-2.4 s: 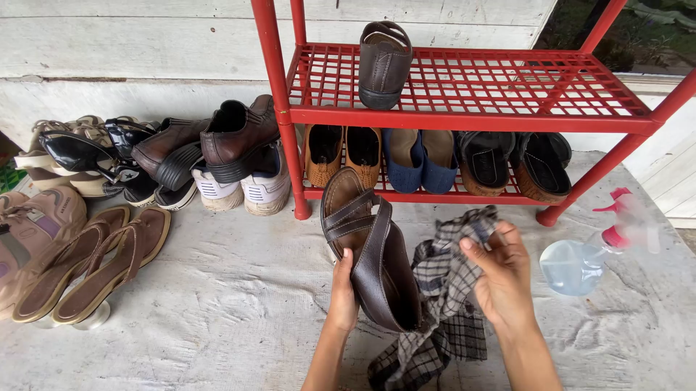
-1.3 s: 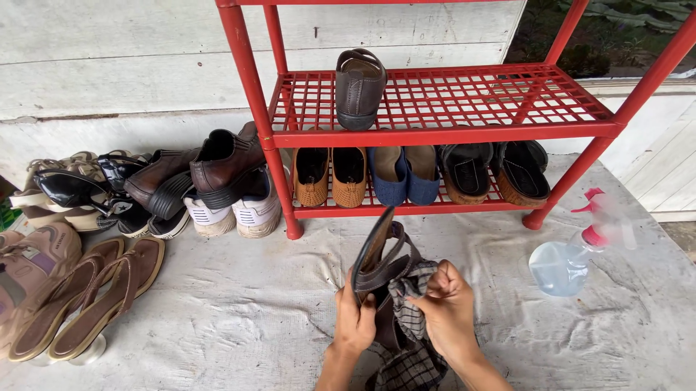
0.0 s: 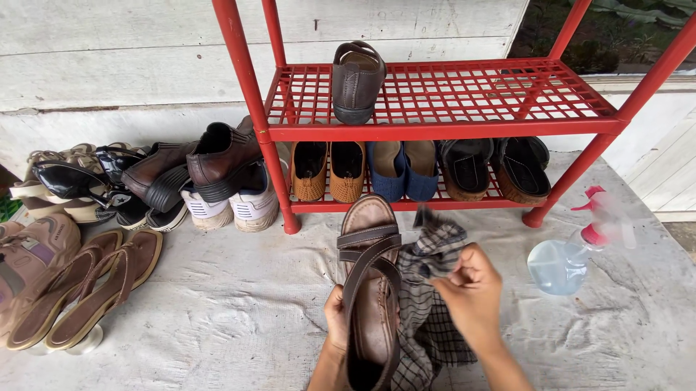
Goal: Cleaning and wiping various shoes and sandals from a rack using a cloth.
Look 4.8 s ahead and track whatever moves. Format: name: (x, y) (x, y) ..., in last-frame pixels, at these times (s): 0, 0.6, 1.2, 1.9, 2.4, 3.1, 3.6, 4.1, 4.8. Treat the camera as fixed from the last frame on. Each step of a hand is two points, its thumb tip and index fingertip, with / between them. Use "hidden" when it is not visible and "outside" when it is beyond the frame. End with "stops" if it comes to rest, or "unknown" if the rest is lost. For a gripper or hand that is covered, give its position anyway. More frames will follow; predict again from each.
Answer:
dark brown leather strap sandal: (370, 295) (409, 302) (397, 296) (380, 300) (373, 294) (355, 258) (373, 260) (376, 271) (349, 258)
gray plaid cloth: (433, 299) (445, 275) (428, 285) (429, 338) (420, 334) (423, 302) (432, 304) (424, 315) (417, 306)
left hand: (349, 288)/(389, 288) (371, 279)/(400, 278) (361, 272)/(381, 285) (346, 267)/(384, 278) (336, 264)/(376, 260) (317, 263)/(346, 248) (363, 284)/(381, 290) (350, 283)/(377, 264) (337, 282)/(371, 269)
right hand: (440, 277)/(458, 276) (450, 265)/(462, 270) (422, 293)/(425, 301) (408, 300)/(418, 274) (395, 286)/(421, 283) (469, 270)/(468, 246) (380, 297)/(383, 267) (412, 287)/(411, 261) (347, 287)/(362, 258)

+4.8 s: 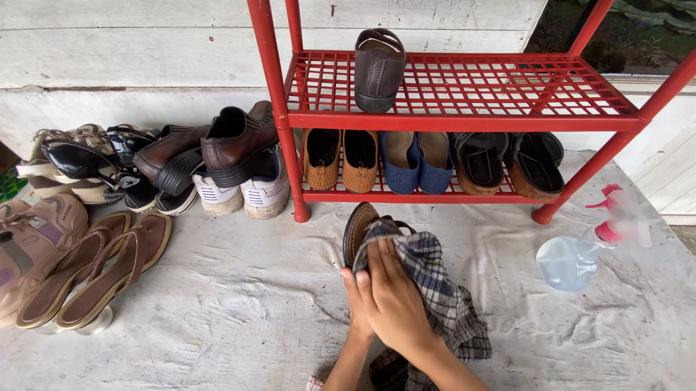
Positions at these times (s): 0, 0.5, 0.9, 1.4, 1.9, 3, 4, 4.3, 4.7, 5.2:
dark brown leather strap sandal: (361, 244) (370, 236) (371, 251) (361, 246) (368, 270) (378, 311) (399, 311) (401, 306) (402, 311) (375, 288)
gray plaid cloth: (433, 293) (411, 282) (434, 307) (432, 305) (454, 275) (449, 312) (448, 322) (442, 322) (463, 316) (484, 273)
left hand: (349, 268)/(382, 257) (350, 269)/(385, 259) (353, 272)/(388, 267) (345, 269)/(376, 253) (317, 258)/(359, 238) (361, 250)/(412, 272) (390, 256)/(401, 279) (392, 256)/(398, 253) (365, 247)/(408, 258) (330, 237)/(396, 251)
right hand: (363, 272)/(377, 244) (350, 317)/(349, 296) (382, 252)/(393, 237) (370, 256)/(385, 238) (503, 250)/(519, 203) (444, 275)/(442, 272) (417, 284)/(424, 275) (399, 271)/(408, 267) (449, 271)/(445, 265) (578, 255)/(548, 228)

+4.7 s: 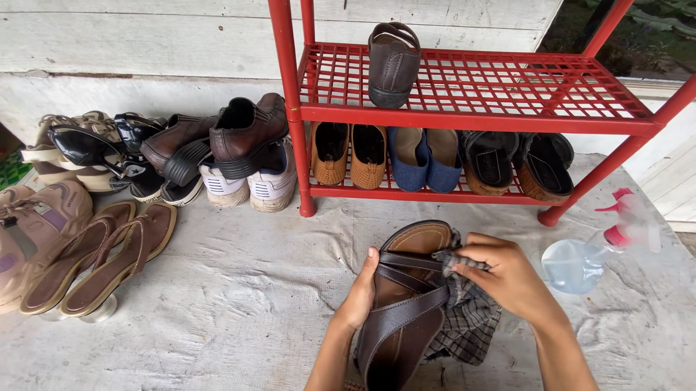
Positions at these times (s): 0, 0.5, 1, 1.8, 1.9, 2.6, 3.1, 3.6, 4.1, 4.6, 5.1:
dark brown leather strap sandal: (405, 310) (378, 286) (400, 306) (394, 305) (397, 308) (394, 312) (396, 323) (408, 326) (413, 307) (420, 303) (386, 282)
gray plaid cloth: (465, 315) (489, 273) (464, 297) (456, 305) (458, 305) (453, 302) (454, 309) (467, 321) (467, 317) (464, 309) (475, 285)
left hand: (368, 244)/(411, 256) (333, 234)/(399, 249) (369, 246)/(422, 265) (363, 245)/(418, 267) (368, 248)/(423, 273) (369, 250)/(416, 280) (373, 253)/(422, 289) (389, 259)/(428, 294) (376, 255)/(411, 259) (376, 254)/(433, 277) (332, 244)/(396, 248)
right hand: (453, 270)/(448, 264) (585, 257)/(555, 229) (450, 254)/(442, 238) (450, 268)/(433, 265) (453, 271)/(439, 272) (453, 269)/(410, 273) (461, 269)/(403, 271) (467, 248)/(399, 244) (458, 248)/(418, 221) (469, 273)/(456, 250) (523, 257)/(530, 245)

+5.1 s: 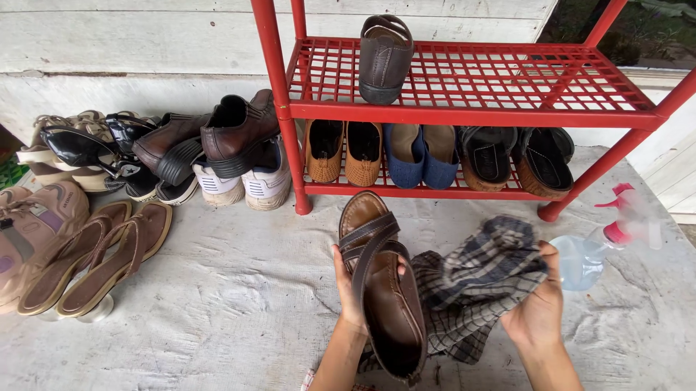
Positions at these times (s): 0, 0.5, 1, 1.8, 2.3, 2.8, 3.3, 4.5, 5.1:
dark brown leather strap sandal: (383, 285) (375, 266) (389, 281) (387, 277) (384, 281) (385, 272) (373, 272) (383, 280) (363, 267)
gray plaid cloth: (473, 288) (442, 302) (443, 301) (449, 314) (438, 324) (443, 315) (446, 320) (440, 313) (438, 319)
left hand: (329, 246)/(394, 250) (332, 257)/(373, 242) (346, 259)/(376, 244) (349, 250)/(388, 250) (341, 247)/(386, 247) (345, 252)/(387, 246) (333, 254)/(374, 243) (342, 259)/(379, 250) (325, 253)/(373, 251)
right hand: (522, 260)/(529, 248) (406, 340)/(392, 309) (385, 278)/(378, 264) (395, 308)/(381, 292) (407, 383)/(400, 366) (384, 316)/(370, 279) (376, 298)/(368, 286) (373, 286)/(364, 270) (402, 333)/(391, 321)

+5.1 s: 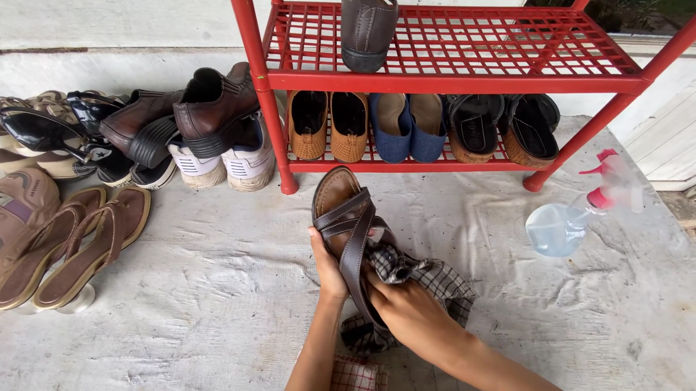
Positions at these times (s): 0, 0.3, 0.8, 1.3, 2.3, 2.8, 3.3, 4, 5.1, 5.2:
dark brown leather strap sandal: (350, 241) (337, 238) (320, 235) (389, 264) (396, 270) (383, 260) (372, 264) (370, 252) (346, 247) (358, 261)
gray plaid cloth: (426, 288) (405, 299) (401, 308) (450, 283) (459, 283) (417, 289) (458, 264) (420, 279) (410, 277) (415, 275)
left hand: (311, 229)/(360, 225) (285, 232)/(328, 210) (260, 250)/(294, 210) (362, 228)/(405, 232) (388, 232)/(397, 227) (367, 229)/(385, 217) (337, 221)/(383, 222) (345, 232)/(373, 223) (333, 239)/(355, 234) (326, 254)/(355, 228)
right hand: (391, 303)/(380, 292) (422, 302)/(401, 300) (408, 283)/(400, 266) (472, 220)/(478, 195) (458, 227)/(432, 199) (420, 288)/(393, 280) (473, 274)/(485, 230) (373, 283)/(368, 209) (316, 325)/(353, 248) (313, 310)/(354, 229)

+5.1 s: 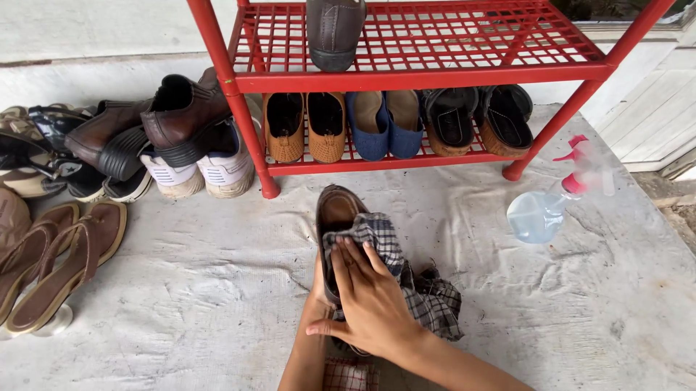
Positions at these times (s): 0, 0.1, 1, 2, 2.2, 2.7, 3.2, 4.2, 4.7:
dark brown leather strap sandal: (337, 250) (349, 263) (350, 249) (354, 272) (341, 282) (357, 263) (361, 261) (370, 276) (366, 270)
gray plaid cloth: (400, 277) (405, 274) (408, 274) (421, 277) (437, 271) (397, 291) (420, 283) (445, 289) (423, 303)
left hand: (323, 243)/(346, 236) (316, 259)/(345, 231) (318, 229)/(366, 228) (316, 231)/(345, 220) (312, 229)/(356, 215) (319, 237)/(352, 222) (323, 236)/(366, 230) (321, 225)/(377, 232) (334, 231)/(360, 223)
right hand: (307, 333)/(341, 252) (303, 318)/(340, 232) (326, 342)/(359, 243) (426, 258)/(422, 250) (502, 225)/(475, 220) (395, 277)/(382, 253) (372, 283)/(366, 282) (460, 264)/(448, 245) (413, 251)/(388, 231)

